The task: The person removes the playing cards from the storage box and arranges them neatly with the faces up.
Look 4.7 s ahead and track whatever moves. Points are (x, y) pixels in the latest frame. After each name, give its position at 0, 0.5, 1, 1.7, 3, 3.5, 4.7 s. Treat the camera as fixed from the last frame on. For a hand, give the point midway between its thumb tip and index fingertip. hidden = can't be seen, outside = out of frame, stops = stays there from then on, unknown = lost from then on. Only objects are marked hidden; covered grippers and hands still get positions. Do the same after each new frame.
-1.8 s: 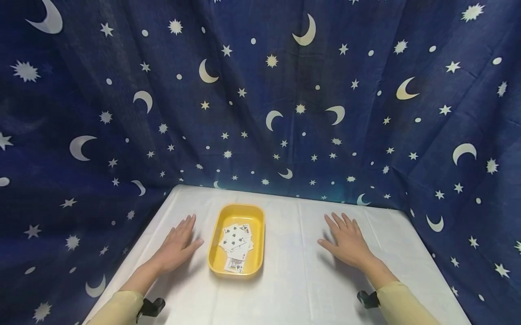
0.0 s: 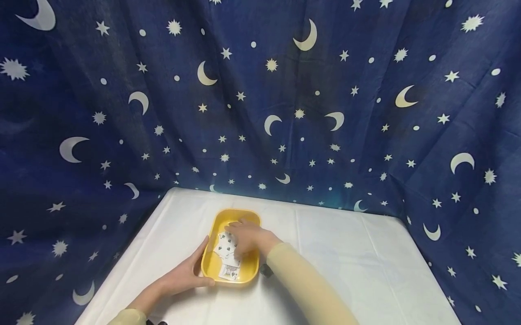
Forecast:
five of spades playing card: (228, 244) (227, 244) (226, 245) (228, 243) (283, 221) (298, 230) (292, 241)
right hand: (231, 243) (230, 244) (232, 245) (233, 245) (288, 223) (303, 232) (296, 244)

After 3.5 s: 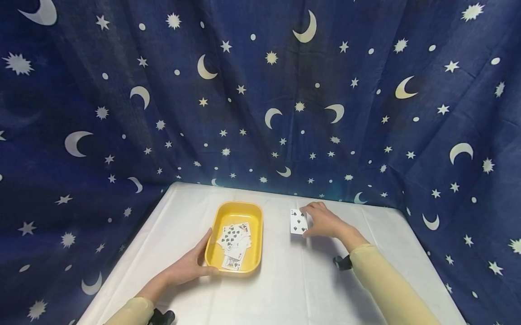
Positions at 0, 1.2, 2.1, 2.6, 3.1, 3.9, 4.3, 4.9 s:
five of spades playing card: (299, 222) (293, 233) stops
right hand: (303, 224) (297, 236) (295, 236) (295, 235) (294, 231) (260, 216) (242, 228) (235, 241)

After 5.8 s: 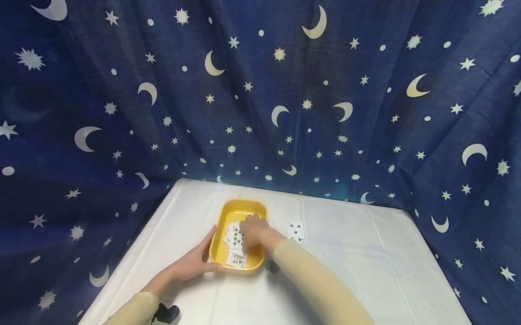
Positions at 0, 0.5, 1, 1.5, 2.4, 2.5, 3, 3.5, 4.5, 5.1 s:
nine of spades playing card: (236, 236) (236, 235) (236, 236) (240, 232) (265, 218) (270, 217) (287, 217) (302, 220) (316, 232) (319, 235)
right hand: (243, 243) (242, 243) (241, 241) (243, 235) (267, 220) (273, 218) (291, 218) (306, 222) (320, 235) (323, 238)

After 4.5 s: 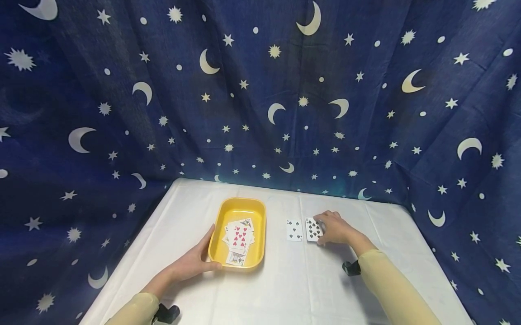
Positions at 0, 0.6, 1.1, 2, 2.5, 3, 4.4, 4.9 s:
right hand: (318, 232) (321, 235) (320, 235) (320, 236) (320, 235) (321, 235) (287, 216) (257, 222)

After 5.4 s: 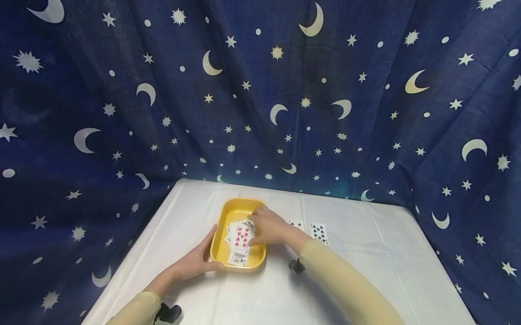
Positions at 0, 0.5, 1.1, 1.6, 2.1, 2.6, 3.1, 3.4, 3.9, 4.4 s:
seven of hearts playing card: (242, 237) (242, 238) (241, 237) (240, 236) (241, 237) (241, 238) (241, 238) (240, 236) (249, 227) (270, 218)
right hand: (249, 232) (247, 239) (247, 244) (246, 243) (246, 243) (246, 244) (245, 243) (244, 241) (250, 229) (272, 220)

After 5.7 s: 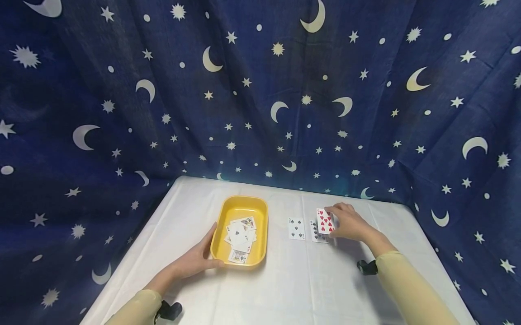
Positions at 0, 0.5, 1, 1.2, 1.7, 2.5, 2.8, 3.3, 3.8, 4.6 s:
seven of hearts playing card: (326, 221) (334, 226) (340, 230) (340, 231) (342, 233) (342, 233) (342, 233) (342, 233) hidden hidden
right hand: (329, 223) (338, 228) (344, 234) (345, 235) stops

